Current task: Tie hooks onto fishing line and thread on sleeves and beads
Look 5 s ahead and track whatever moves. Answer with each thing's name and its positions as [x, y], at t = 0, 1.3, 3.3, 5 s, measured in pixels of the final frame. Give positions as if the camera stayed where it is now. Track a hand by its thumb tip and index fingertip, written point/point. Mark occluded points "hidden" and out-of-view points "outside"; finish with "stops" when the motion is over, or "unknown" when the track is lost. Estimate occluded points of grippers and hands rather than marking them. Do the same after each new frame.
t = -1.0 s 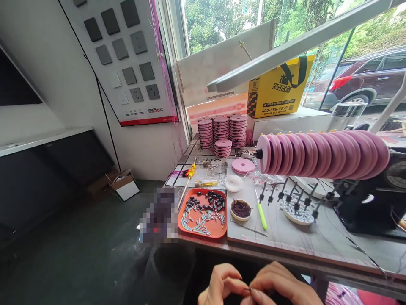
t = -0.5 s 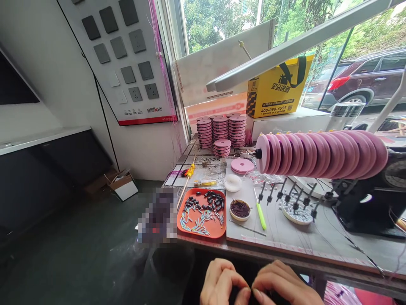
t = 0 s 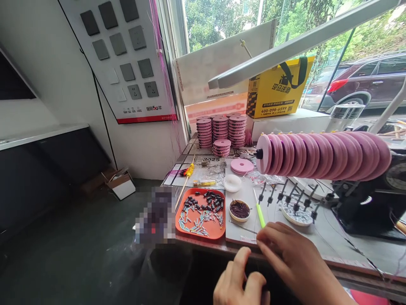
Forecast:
thin fishing line with hook: hidden hidden [294, 248] [295, 257]
left hand: [257, 278]/[258, 286] [243, 263]/[253, 238] unknown
right hand: [259, 240]/[259, 251] [310, 239]/[316, 253] [300, 249]/[300, 260] [298, 253]/[305, 276]

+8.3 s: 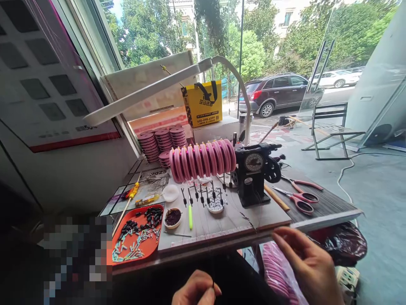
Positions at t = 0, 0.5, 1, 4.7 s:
thin fishing line with hook: [214, 282] [216, 273] [218, 263] [259, 277]

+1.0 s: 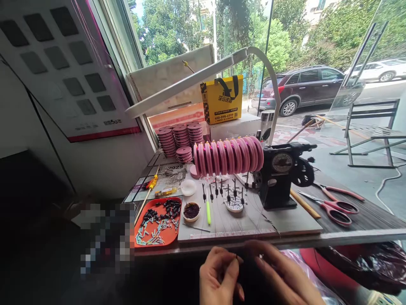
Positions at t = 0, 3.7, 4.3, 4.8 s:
thin fishing line with hook: [238, 258] [282, 278] [231, 250] [250, 257]
left hand: [241, 259]/[243, 264] [279, 277]/[282, 288] [245, 256]/[247, 257] [249, 258]/[254, 270]
right hand: [252, 257]/[242, 246] [307, 297]/[288, 291] [239, 247]/[243, 260] [268, 265]/[260, 275]

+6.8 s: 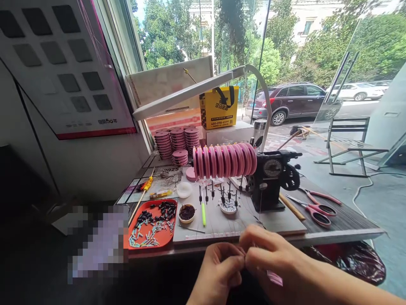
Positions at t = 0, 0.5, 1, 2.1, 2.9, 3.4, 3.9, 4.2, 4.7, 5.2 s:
thin fishing line with hook: [245, 255] [249, 255] [243, 253] [236, 249] [281, 284] [282, 285] [226, 245] [223, 241] [221, 237] [230, 248]
left hand: [246, 260]/[245, 263] [247, 259]/[241, 256] [247, 256]/[245, 264] [247, 250]/[245, 256] [278, 283]/[282, 287] [279, 276]/[277, 287] [228, 254]/[238, 260] [219, 246]/[227, 252] [219, 249]/[232, 249] [231, 249]/[233, 265]
right hand: [261, 266]/[252, 281] [263, 280]/[247, 283] [244, 274]/[258, 296] [239, 265]/[244, 268] unknown

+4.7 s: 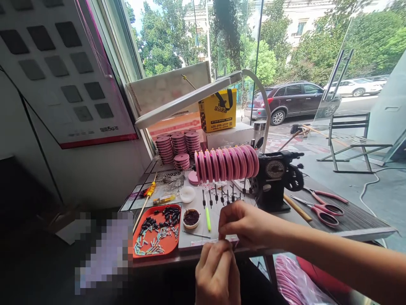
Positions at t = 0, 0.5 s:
thin fishing line with hook: [228, 241] [238, 253]
left hand: [227, 255]/[240, 254] [239, 254]/[242, 271]
right hand: [220, 233]/[224, 234] [239, 250]/[240, 264]

